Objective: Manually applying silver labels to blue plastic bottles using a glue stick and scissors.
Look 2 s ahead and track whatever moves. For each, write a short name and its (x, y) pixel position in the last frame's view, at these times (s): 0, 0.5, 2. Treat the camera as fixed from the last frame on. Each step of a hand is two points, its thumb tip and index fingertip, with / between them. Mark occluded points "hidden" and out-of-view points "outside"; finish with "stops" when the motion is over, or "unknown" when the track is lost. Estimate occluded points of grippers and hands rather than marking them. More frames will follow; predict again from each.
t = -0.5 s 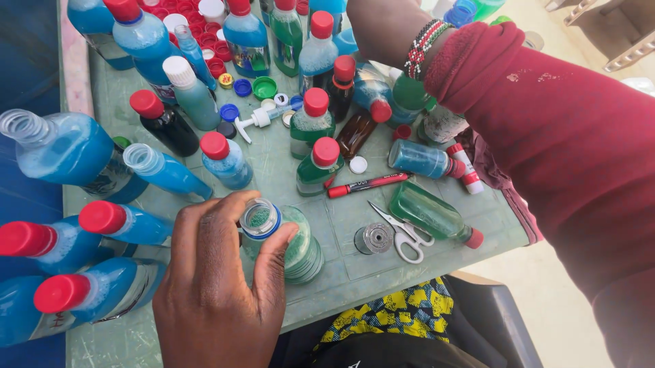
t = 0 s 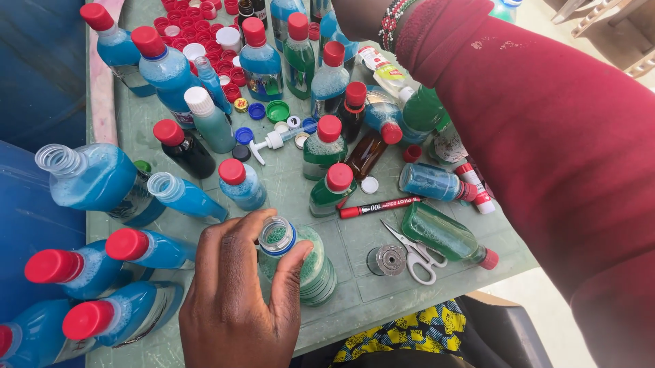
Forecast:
left hand: (306, 239)/(269, 212) (307, 226)/(272, 205) (339, 253)/(304, 228)

